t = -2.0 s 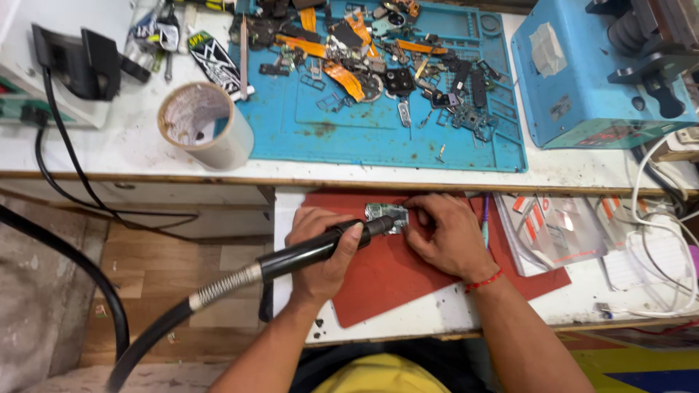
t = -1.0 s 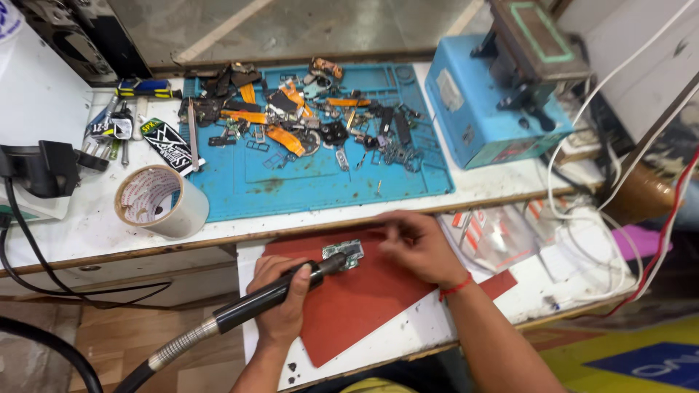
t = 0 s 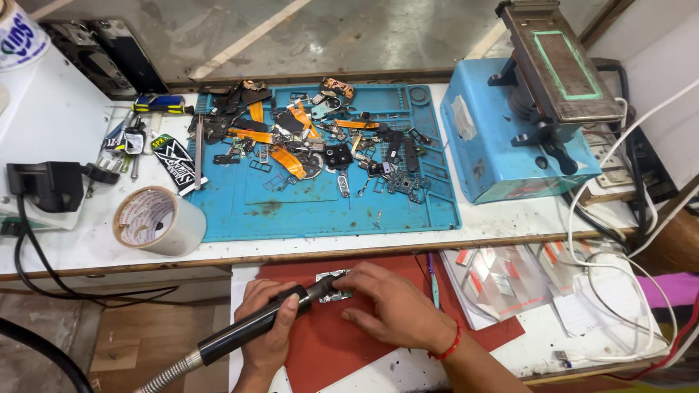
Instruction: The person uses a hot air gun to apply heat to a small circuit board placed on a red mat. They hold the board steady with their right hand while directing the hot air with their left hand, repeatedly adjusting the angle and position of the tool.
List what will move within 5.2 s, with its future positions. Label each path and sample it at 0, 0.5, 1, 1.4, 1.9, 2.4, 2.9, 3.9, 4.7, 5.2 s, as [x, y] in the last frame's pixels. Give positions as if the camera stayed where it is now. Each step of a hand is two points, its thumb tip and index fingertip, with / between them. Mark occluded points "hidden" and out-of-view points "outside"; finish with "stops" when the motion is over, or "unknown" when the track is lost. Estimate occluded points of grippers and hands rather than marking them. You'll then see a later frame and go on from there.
right hand: [353, 316]/[343, 285] [393, 280]/[389, 257] [359, 298]/[348, 261] [354, 287]/[350, 266] [359, 286]/[354, 264] [356, 286]/[351, 266] [356, 281]/[352, 261] [363, 280]/[358, 263] [365, 286]/[360, 266] [363, 285]/[354, 261]

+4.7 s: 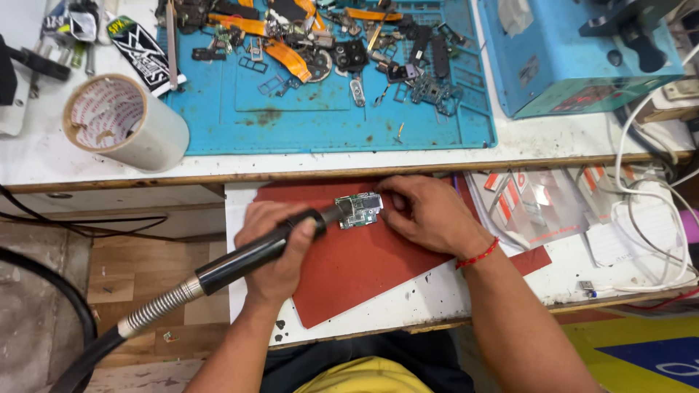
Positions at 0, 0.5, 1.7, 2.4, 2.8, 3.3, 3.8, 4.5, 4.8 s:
black hot air gun: [255, 255] [252, 251] [257, 249] [261, 246] [268, 253] [264, 247] stops
left hand: [318, 225]/[309, 213] [318, 221]/[307, 210] [326, 223]/[314, 211] [331, 223]/[316, 205] [332, 229]/[314, 207] [330, 223]/[314, 210] stops

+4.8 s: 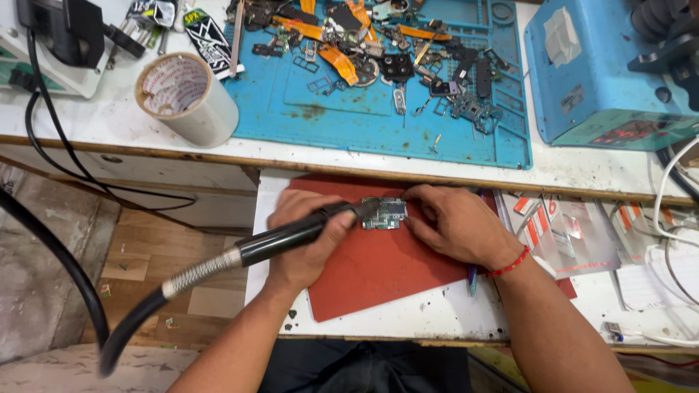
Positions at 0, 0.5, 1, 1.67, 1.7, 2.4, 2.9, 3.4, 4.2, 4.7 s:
black hot air gun: [291, 236] [285, 236] [286, 238] [290, 225] [291, 224] [284, 235] [285, 243] [284, 251] [286, 248] [285, 245]
small green circuit board: [383, 213] [381, 213] [382, 211] [387, 218] [387, 218] [387, 220] [381, 221] [386, 219] stops
left hand: [356, 223]/[343, 209] [352, 220]/[342, 209] [353, 222]/[338, 200] [299, 241]/[307, 222] [302, 242]/[307, 221] [336, 233]/[329, 211] [355, 237]/[342, 214] [347, 238]/[335, 219] [356, 241]/[343, 220] [360, 238]/[346, 216]

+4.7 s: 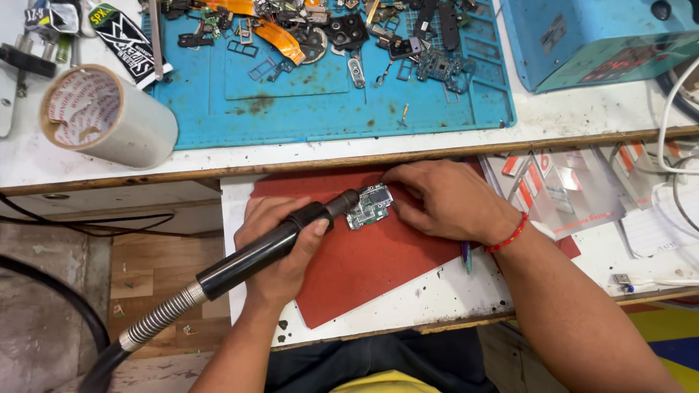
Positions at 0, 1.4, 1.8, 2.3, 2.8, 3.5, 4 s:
black hot air gun: [258, 254] [256, 250] [269, 262] [260, 258] [265, 264] [269, 266] [281, 262]
left hand: [337, 231]/[319, 210] [331, 229]/[315, 211] [333, 233]/[318, 213] [328, 224]/[313, 206] [332, 232]/[316, 214] [340, 235]/[319, 211] [349, 239]/[325, 209]

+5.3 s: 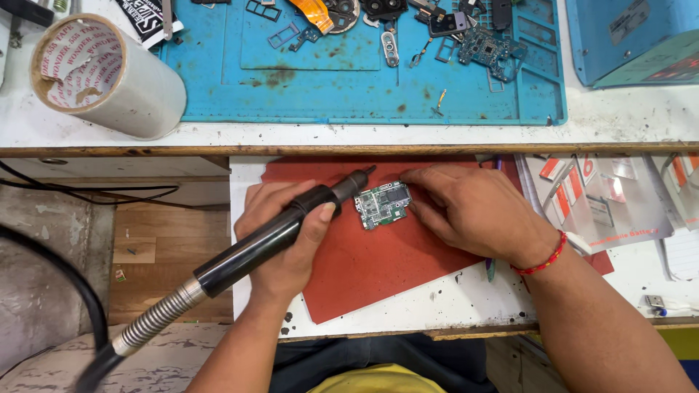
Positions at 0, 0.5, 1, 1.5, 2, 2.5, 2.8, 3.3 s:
black hot air gun: [259, 245] [261, 247] [265, 247] [272, 258] [277, 259] [273, 260] [265, 248] [262, 247]
left hand: [339, 218]/[324, 199] [345, 222]/[331, 203] [347, 224]/[326, 199] [348, 237]/[331, 212] [354, 238]/[337, 210] [347, 231]/[332, 210] [344, 226]/[328, 204] [346, 224]/[327, 201]

